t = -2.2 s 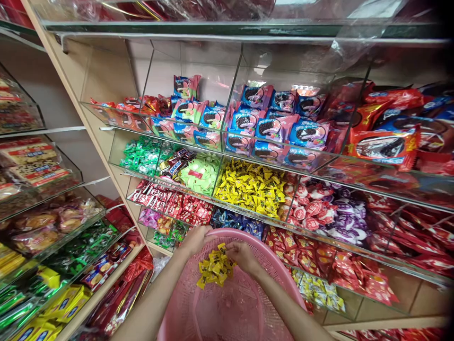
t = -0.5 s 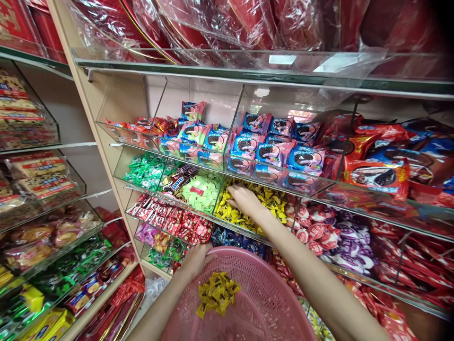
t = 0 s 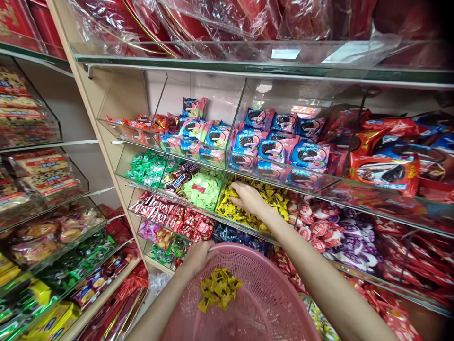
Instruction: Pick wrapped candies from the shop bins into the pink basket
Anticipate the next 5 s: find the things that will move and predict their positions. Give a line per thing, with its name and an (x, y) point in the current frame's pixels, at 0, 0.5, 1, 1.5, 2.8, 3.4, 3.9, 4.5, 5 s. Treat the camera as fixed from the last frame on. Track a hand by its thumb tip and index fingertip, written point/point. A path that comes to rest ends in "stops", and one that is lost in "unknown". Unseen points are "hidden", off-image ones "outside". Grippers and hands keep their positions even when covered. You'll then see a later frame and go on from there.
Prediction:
pink plastic basket: (240, 309) (240, 314) (237, 318) (238, 322) (242, 310) (242, 313) (241, 317) stops
small bunch of yellow candies: (233, 194) (235, 195) (226, 265) (228, 262) hidden hidden hidden hidden hidden
small bunch of yellow candies: hidden hidden hidden hidden hidden (265, 217) (233, 245) (226, 266) (233, 266)
right hand: (232, 198)/(230, 192) (228, 203)/(228, 198) (224, 272)/(225, 271) (227, 267)/(224, 264) (257, 219)/(268, 215) (261, 220)/(266, 214) (235, 249)/(231, 244) (230, 272)/(222, 264) (238, 271)/(233, 270)

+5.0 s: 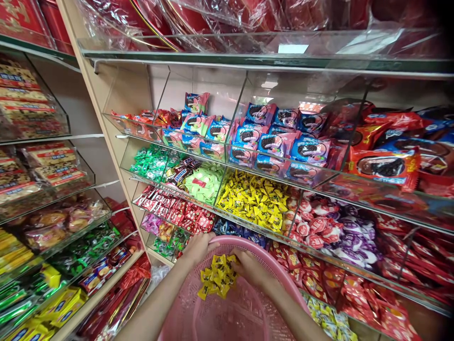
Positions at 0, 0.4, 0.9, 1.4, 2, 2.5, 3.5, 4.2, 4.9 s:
small bunch of yellow candies: hidden hidden hidden hidden hidden hidden (253, 205) (225, 261) (224, 261)
right hand: (236, 264)/(231, 262) (235, 262)/(232, 261) (231, 259)/(230, 252) (228, 255)/(230, 249) (270, 211)/(260, 210) (266, 212)/(257, 212) (256, 209)/(246, 201) (230, 263)/(218, 258) (228, 265)/(218, 260)

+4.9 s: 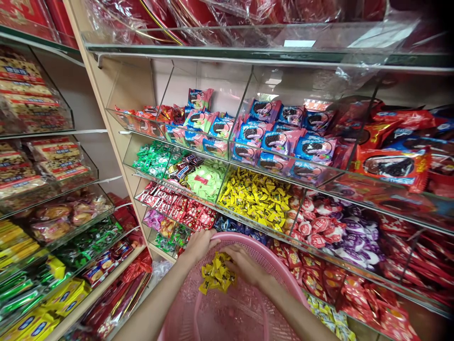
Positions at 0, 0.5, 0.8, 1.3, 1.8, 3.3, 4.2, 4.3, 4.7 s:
small bunch of yellow candies: hidden hidden hidden hidden hidden (229, 241) (229, 242) (232, 241) (236, 249)
right hand: (228, 262)/(219, 256) (227, 260)/(226, 262) (225, 260)/(223, 257) (254, 207)/(262, 206) (262, 220)/(265, 211) (229, 252)/(227, 247) (228, 250)/(227, 244) (231, 249)/(230, 243) (239, 251)/(231, 244)

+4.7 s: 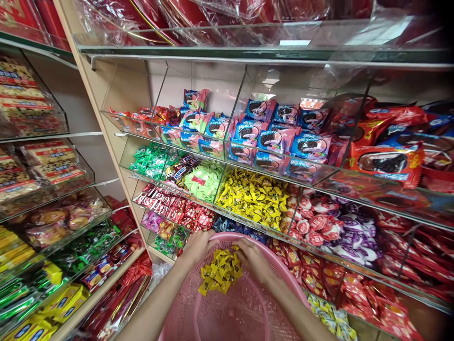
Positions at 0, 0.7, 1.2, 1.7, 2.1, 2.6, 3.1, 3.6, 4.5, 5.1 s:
pink plastic basket: (236, 303) (236, 304) (236, 306) (235, 301) (234, 304) (234, 305) (236, 305) (238, 306) (237, 300) (238, 291)
small bunch of yellow candies: (235, 249) (237, 248) (241, 255) (243, 254) hidden hidden hidden hidden hidden hidden
right hand: (238, 251)/(230, 245) (241, 252)/(233, 245) (244, 260)/(241, 255) (248, 260)/(243, 252) (241, 258)/(245, 262) (235, 257)/(239, 262) (259, 268)/(250, 264) (255, 286)/(248, 279) (240, 257)/(237, 257) (235, 256)/(235, 254)

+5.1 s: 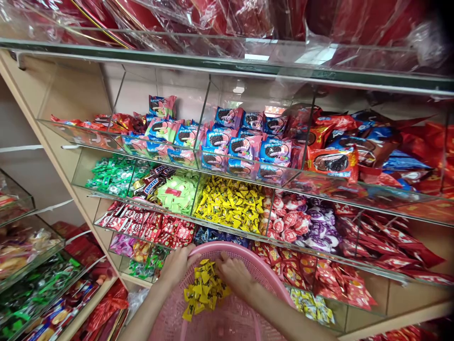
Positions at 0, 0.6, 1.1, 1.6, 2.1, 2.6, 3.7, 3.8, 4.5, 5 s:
pink plastic basket: (225, 309) (227, 303) (227, 303) (227, 305) (226, 307) (227, 303) (227, 321) (225, 326) (225, 337) outside
small bunch of yellow candies: hidden hidden hidden hidden hidden (228, 200) (213, 232) (212, 255) (215, 271) (216, 271)
right hand: (220, 269)/(219, 267) (229, 211)/(225, 191) (231, 208)/(225, 200) (228, 213)/(222, 205) (227, 210)/(223, 198) (225, 206)/(222, 198) (215, 234)/(214, 218) (214, 256)/(211, 240) (218, 267)/(218, 261) (217, 279)/(219, 269)

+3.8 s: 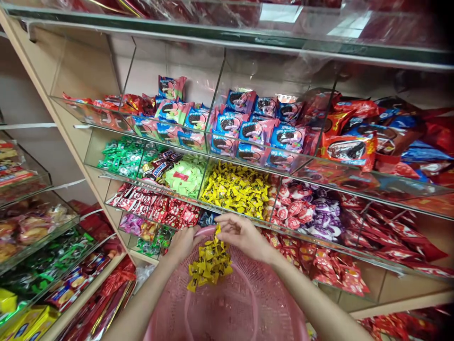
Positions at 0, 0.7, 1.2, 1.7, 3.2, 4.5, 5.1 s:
pink plastic basket: (226, 296) (226, 305) (227, 309) (227, 308) (228, 299) (227, 309) (228, 311)
small bunch of yellow candies: (218, 234) (218, 250) (219, 251) (226, 252) hidden hidden hidden
small bunch of yellow candies: hidden hidden hidden hidden (238, 201) (222, 247) (228, 254)
right hand: (220, 235)/(217, 221) (221, 247)/(221, 242) (219, 257)/(222, 249) (226, 259)/(229, 265) (237, 202)/(235, 203) (222, 250)/(224, 255) (225, 259)/(230, 265)

